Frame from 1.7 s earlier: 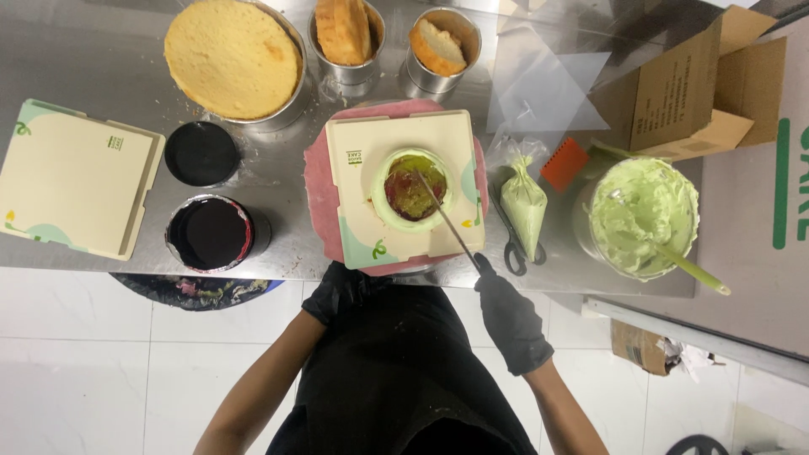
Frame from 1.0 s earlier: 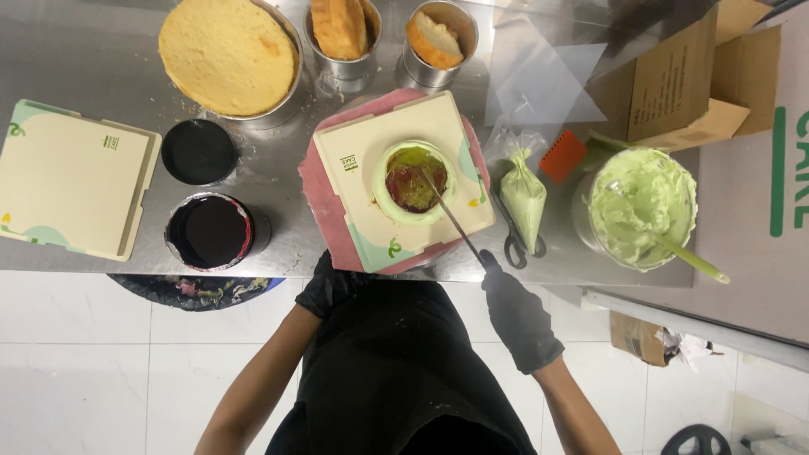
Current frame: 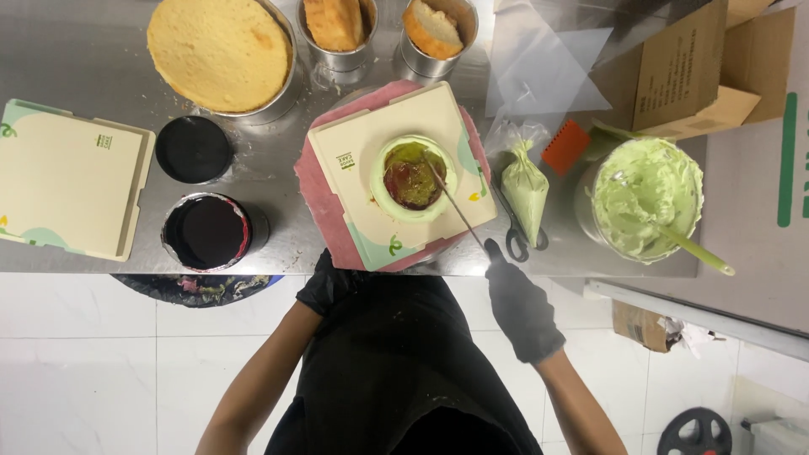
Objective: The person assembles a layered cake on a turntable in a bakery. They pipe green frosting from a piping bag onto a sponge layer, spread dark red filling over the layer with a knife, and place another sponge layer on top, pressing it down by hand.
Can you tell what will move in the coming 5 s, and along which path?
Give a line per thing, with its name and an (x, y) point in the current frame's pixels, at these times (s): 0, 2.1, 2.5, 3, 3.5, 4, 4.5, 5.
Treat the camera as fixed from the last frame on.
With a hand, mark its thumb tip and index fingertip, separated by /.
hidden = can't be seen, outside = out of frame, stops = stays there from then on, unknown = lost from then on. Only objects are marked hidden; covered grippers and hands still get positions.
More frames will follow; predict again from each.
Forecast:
long knife with wooden handle: (466, 222) (607, 228) stops
piping bag of green frosting: (525, 187) (518, 193) (635, 186) (479, 179) (465, 167) (459, 198) (462, 207) (470, 191)
left hand: (338, 237)/(354, 231) (304, 231)/(334, 225) (318, 247)/(351, 243) (322, 245)/(344, 250) (330, 242)/(360, 233) (329, 243)/(354, 240) (329, 242)/(355, 235) (326, 235)/(360, 233)
right hand: (499, 281)/(495, 259) (504, 183)/(527, 170) (652, 162)/(649, 126) (534, 145)/(510, 162) (502, 140)/(487, 154) (495, 174)/(480, 181) (488, 186)/(486, 205) (495, 180)/(490, 191)

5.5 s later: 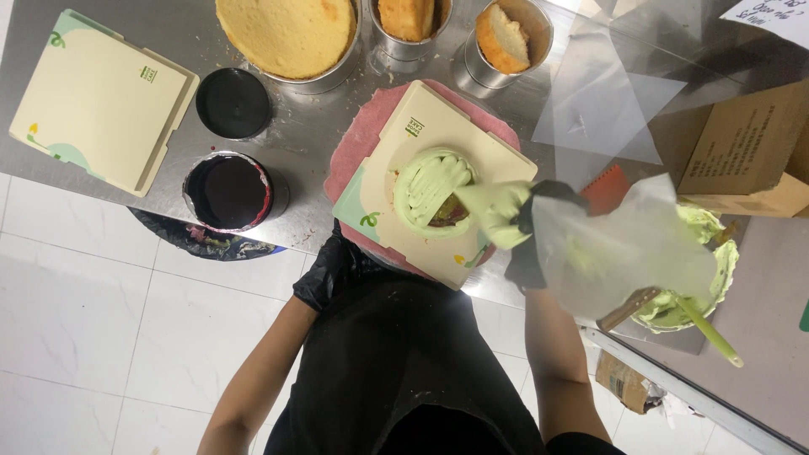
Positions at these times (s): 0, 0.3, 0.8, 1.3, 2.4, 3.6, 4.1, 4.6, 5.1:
piping bag of green frosting: (509, 212) (519, 214) (529, 217) (521, 243) (481, 210) (647, 256) (666, 283) (651, 291) (633, 298)
small round sponge layer: (502, 38) (502, 38) (502, 38) (502, 38) (502, 38) (503, 37) (520, 27) (508, 128) (447, 187)
left hand: (342, 211)/(381, 220) (341, 210)/(376, 217) (340, 210)/(373, 214) (334, 212)/(361, 226) (350, 171)/(339, 144) (481, 43)/(501, 19) (518, 15)/outside (500, 80)/(512, 71) (446, 166)/(454, 156)
right hand: (548, 245)/(542, 243) (563, 262)/(559, 256) (586, 270)/(588, 256) (617, 253)/(628, 231) (499, 193)/(486, 175) (635, 234)/(721, 260) (663, 271)/(734, 293) (658, 283)/(706, 289) (649, 285)/(675, 282)

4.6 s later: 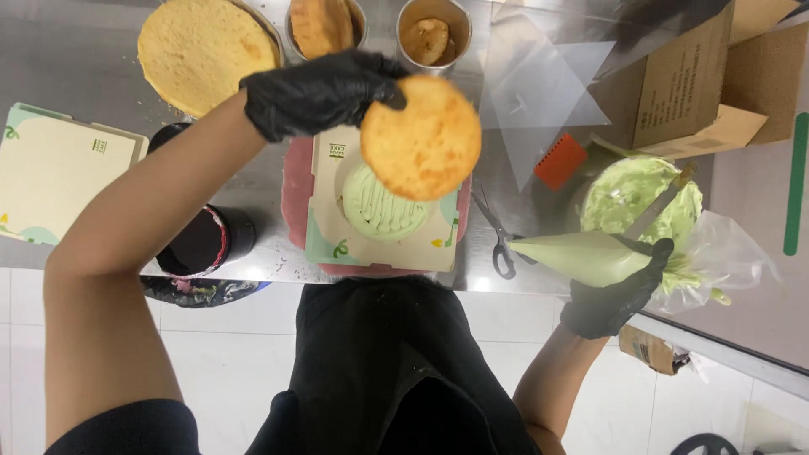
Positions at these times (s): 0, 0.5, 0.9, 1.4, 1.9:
piping bag of green frosting: (609, 259) (597, 269) (590, 265) (577, 259) (554, 248)
small round sponge layer: (421, 138) (388, 209) (390, 213) (390, 220) (391, 221)
left hand: (402, 95)/(416, 83) (383, 182)/(392, 170) (407, 231)/(410, 165) (408, 244)/(423, 194) (407, 249)/(419, 191)
right hand: (615, 250)/(658, 248) (609, 253)/(634, 245) (639, 259)/(622, 238) (603, 251)/(610, 231) (585, 208)/(567, 198)

